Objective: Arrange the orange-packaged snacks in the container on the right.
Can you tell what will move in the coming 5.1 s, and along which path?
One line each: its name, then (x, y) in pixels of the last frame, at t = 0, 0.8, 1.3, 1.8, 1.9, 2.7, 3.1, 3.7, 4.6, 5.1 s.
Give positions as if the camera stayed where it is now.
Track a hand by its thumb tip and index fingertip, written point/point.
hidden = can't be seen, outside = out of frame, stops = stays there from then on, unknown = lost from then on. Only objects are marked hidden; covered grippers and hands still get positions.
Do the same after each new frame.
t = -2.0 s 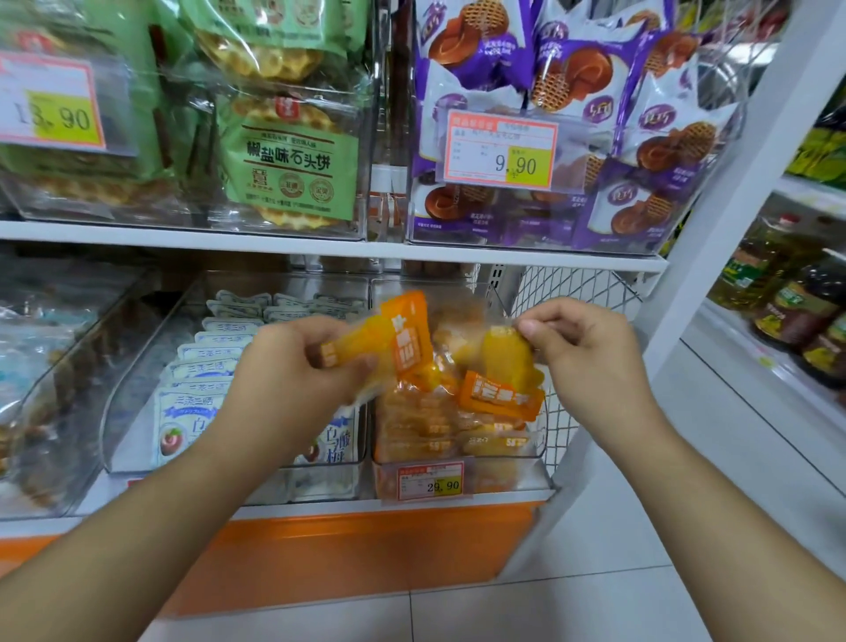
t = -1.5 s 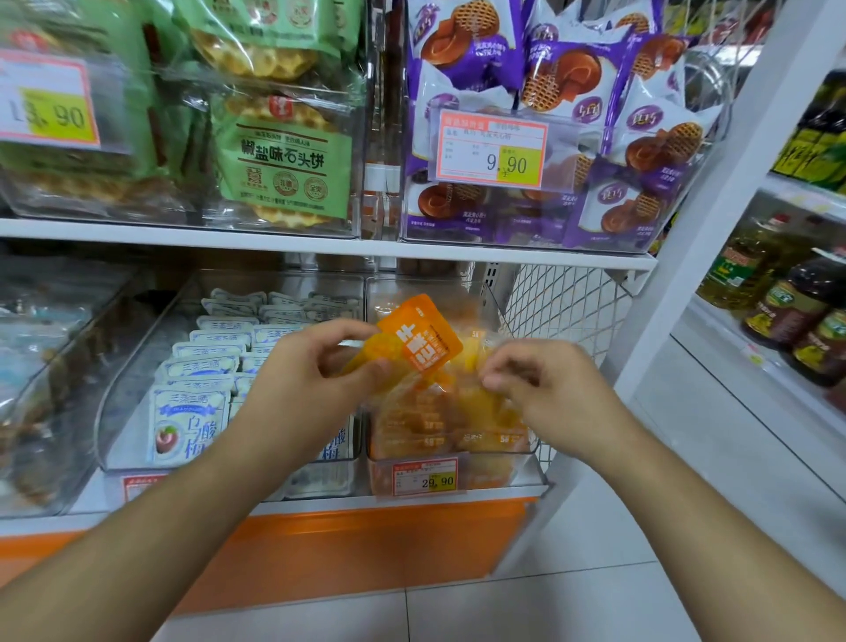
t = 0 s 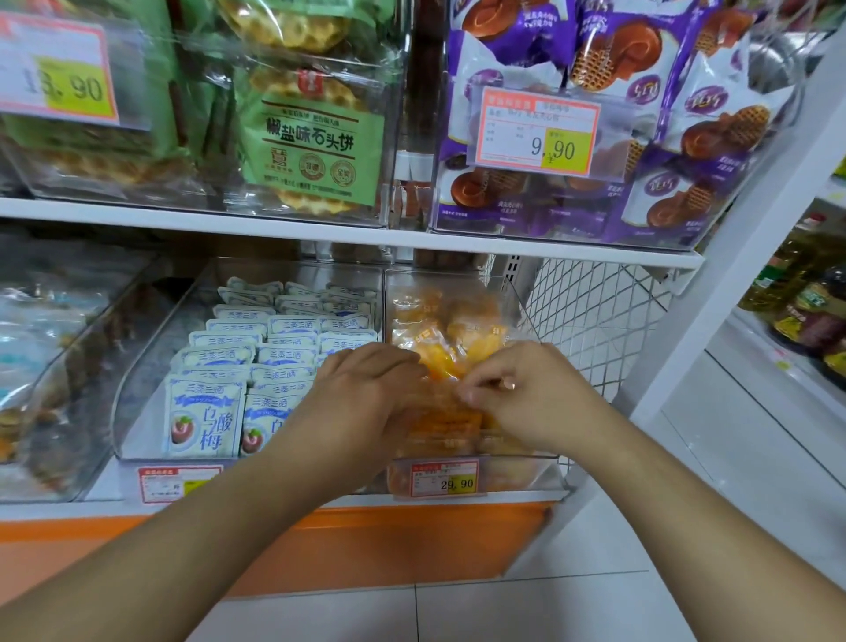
orange dried mango packet: (434, 408) (438, 426) (438, 426) (438, 426) (438, 426) hidden hidden hidden hidden hidden
orange dried mango packet: (431, 352) (441, 358) (450, 340) (515, 399) (507, 413) (505, 414) (503, 414) hidden hidden hidden
orange dried mango packet: hidden hidden hidden (434, 366) (434, 366) (440, 388) (474, 345) (423, 413) hidden hidden
orange dried mango packet: hidden hidden hidden hidden hidden hidden hidden (422, 359) (419, 368) (447, 338)
left hand: (415, 406)/(428, 378) (422, 378)/(415, 307) (445, 345)/(444, 336) (433, 436)/(445, 412) (425, 432)/(440, 410) (394, 348)/(408, 359) (382, 346)/(399, 349) (392, 377)/(403, 342) (395, 381)/(389, 326) (437, 351)/(434, 338)
right hand: (465, 390)/(453, 395) (465, 326)/(459, 319) (495, 352)/(500, 319) (524, 373)/(531, 367) (514, 390)/(512, 386) (468, 407)/(481, 384) (512, 343)/(521, 326) (453, 409)/(432, 416) (442, 350)/(434, 360) (498, 338)/(507, 305)

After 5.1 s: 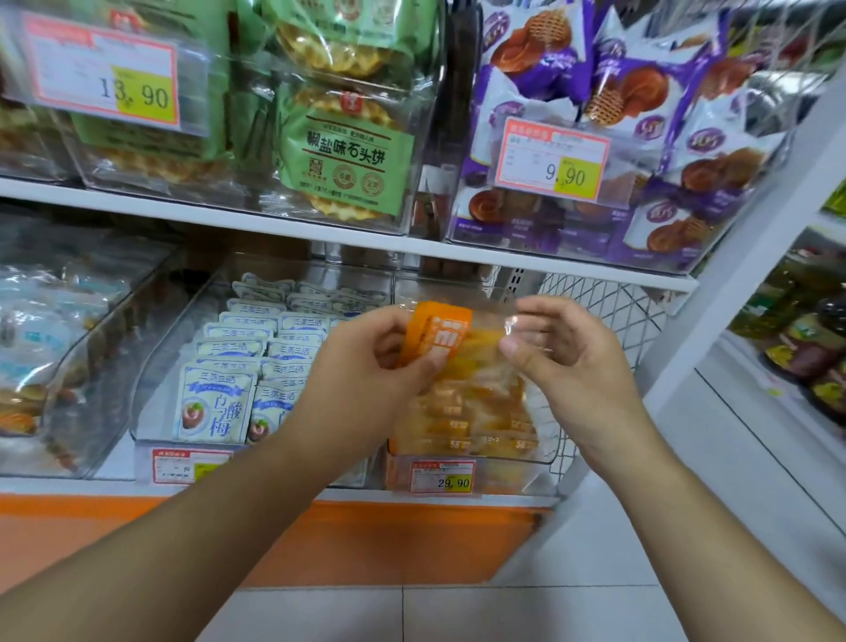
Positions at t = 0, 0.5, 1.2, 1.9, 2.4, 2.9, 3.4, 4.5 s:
orange dried mango packet: (456, 342) (504, 400) (493, 422) hidden hidden hidden hidden hidden
orange dried mango packet: hidden (442, 368) (442, 368) (432, 359) (473, 356) (482, 373) (469, 403) (476, 420)
left hand: (445, 354)/(444, 341) (435, 412)/(432, 350) (446, 419)/(436, 380) (450, 423)/(435, 407) (440, 393)/(445, 354) (437, 365)/(442, 352) (421, 415)/(421, 410) (444, 426)/(425, 437)
right hand: (503, 345)/(512, 315) (530, 383)/(527, 375) (499, 424)/(498, 435) (430, 364)/(442, 359) (486, 337)/(488, 325) (504, 368)/(523, 342) (522, 398)/(516, 392) (516, 433)/(509, 422)

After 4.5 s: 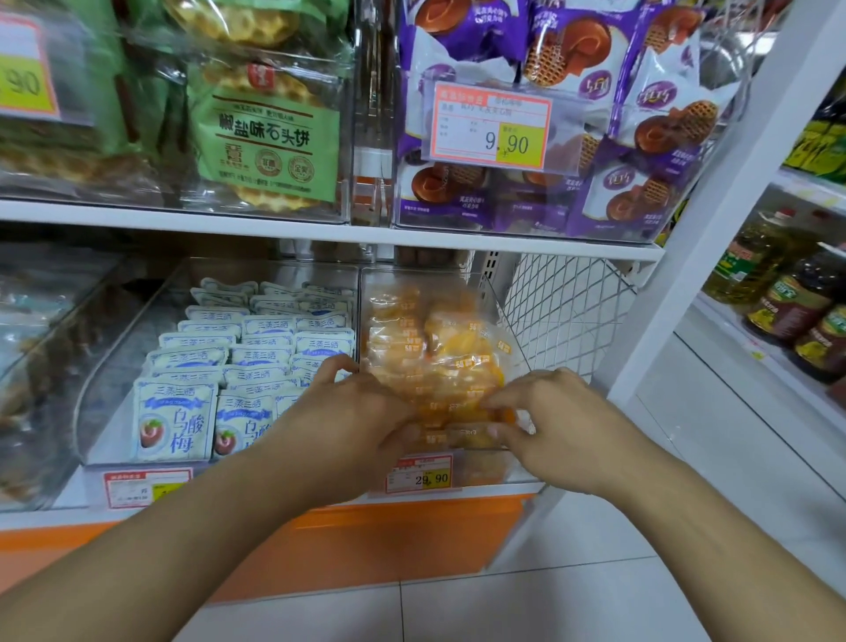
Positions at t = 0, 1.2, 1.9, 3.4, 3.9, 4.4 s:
left hand: (413, 422)/(397, 434) (417, 446)/(432, 395) (407, 446)/(426, 407) (409, 432)/(413, 386) stops
right hand: (491, 422)/(485, 411) (495, 395)/(479, 383) (422, 371)/(412, 363) (493, 390)/(470, 380) (487, 364)/(478, 337) (467, 388)/(461, 364)

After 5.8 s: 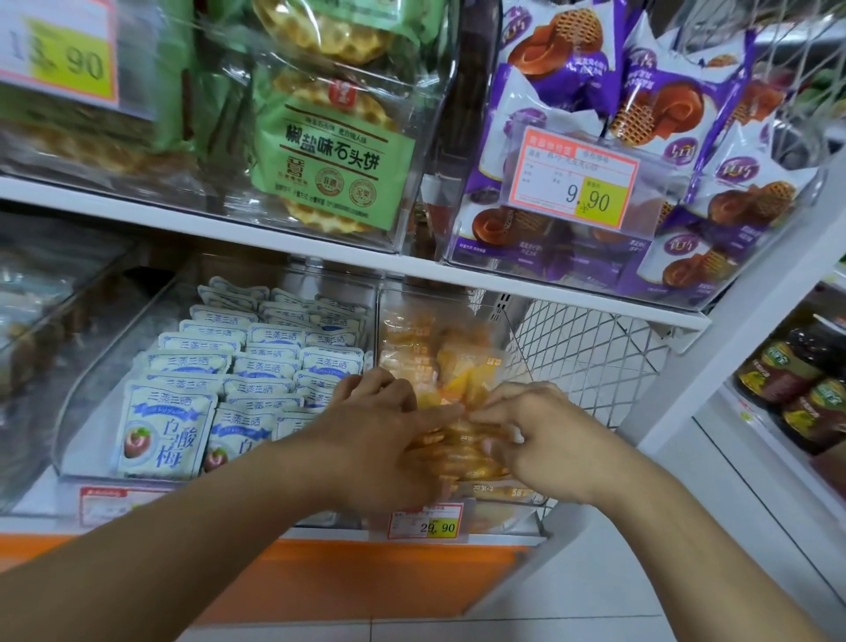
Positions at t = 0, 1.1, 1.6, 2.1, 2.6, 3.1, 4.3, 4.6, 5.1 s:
orange dried mango packet: (468, 376) (493, 370) (453, 410) (421, 444) (407, 451) hidden hidden hidden hidden
orange dried mango packet: hidden hidden hidden hidden (471, 405) (471, 405) (504, 376) (461, 401) (441, 380)
left hand: (453, 477)/(467, 390) (446, 469)/(455, 384) (412, 484)/(427, 365) (406, 494)/(426, 380) (410, 490)/(427, 379) (447, 461)/(446, 408) (480, 382)/(485, 386) (442, 409)/(463, 397) (409, 367)/(429, 356)
right hand: (482, 437)/(458, 416) (546, 355)/(538, 353) (502, 388)/(499, 390) (451, 434)/(439, 419) (434, 455)/(421, 462) (488, 439)/(478, 425) (512, 413)/(510, 373) (475, 400)/(455, 388) (478, 422)/(462, 403)

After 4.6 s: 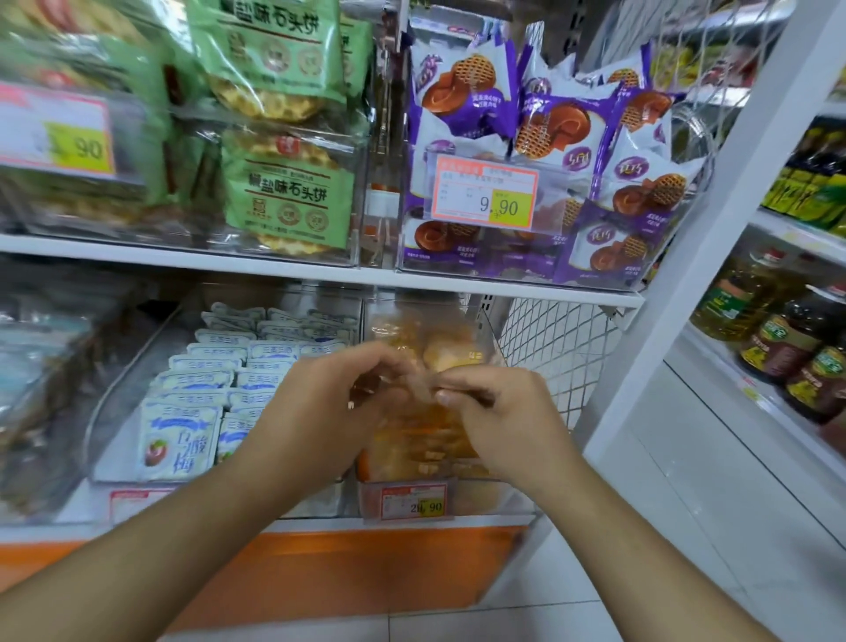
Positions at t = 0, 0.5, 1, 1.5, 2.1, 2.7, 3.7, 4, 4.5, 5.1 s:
orange dried mango packet: (420, 387) (410, 373) (423, 427) (430, 437) (457, 444) hidden hidden hidden hidden hidden
orange dried mango packet: hidden hidden hidden hidden hidden hidden (481, 454) (481, 454) (509, 407) (424, 418)
left hand: (408, 397)/(422, 383) (382, 364)/(398, 353) (398, 409)/(398, 422) (400, 431)/(414, 425) (426, 446)/(430, 439) (502, 432)/(487, 441) (473, 458)/(478, 446) (468, 461)/(467, 460) (469, 450)/(454, 450) (423, 374)/(442, 414)
right hand: (443, 389)/(425, 379) (455, 410)/(439, 394) (472, 436)/(463, 435) (476, 435)/(460, 431) (527, 410)/(506, 377) (529, 417)/(507, 377) (514, 452)/(480, 461) (506, 484)/(499, 475) (531, 401)/(526, 405) (452, 451)/(439, 422)

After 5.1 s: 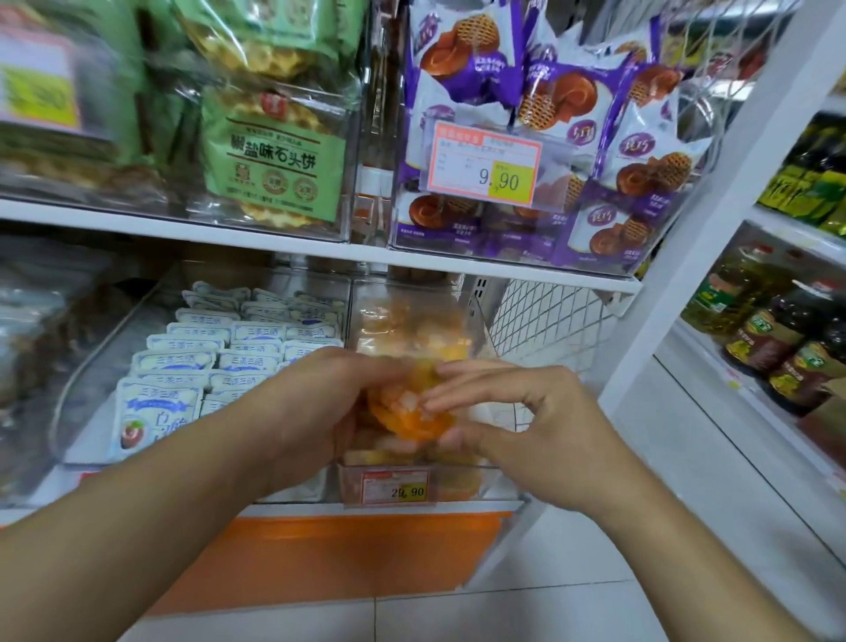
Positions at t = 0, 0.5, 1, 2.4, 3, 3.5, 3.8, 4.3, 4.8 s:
orange dried mango packet: (415, 401) (463, 384) (443, 425) (443, 428) hidden hidden hidden hidden hidden
left hand: (414, 356)/(433, 398) (401, 423)/(409, 386) (389, 448)/(393, 417) (396, 437)/(406, 398) (385, 440)/(383, 439) (389, 428)/(379, 439) (389, 427)/(387, 437) (392, 428)/(398, 418) (392, 430)/(403, 414)
right hand: (443, 435)/(431, 405) (498, 377)/(491, 367) (465, 434)/(456, 436) (463, 404)/(449, 389) (472, 398)/(445, 390) (460, 406)/(438, 386) (458, 402)/(441, 415) (471, 404)/(452, 406) (453, 394)/(443, 372)

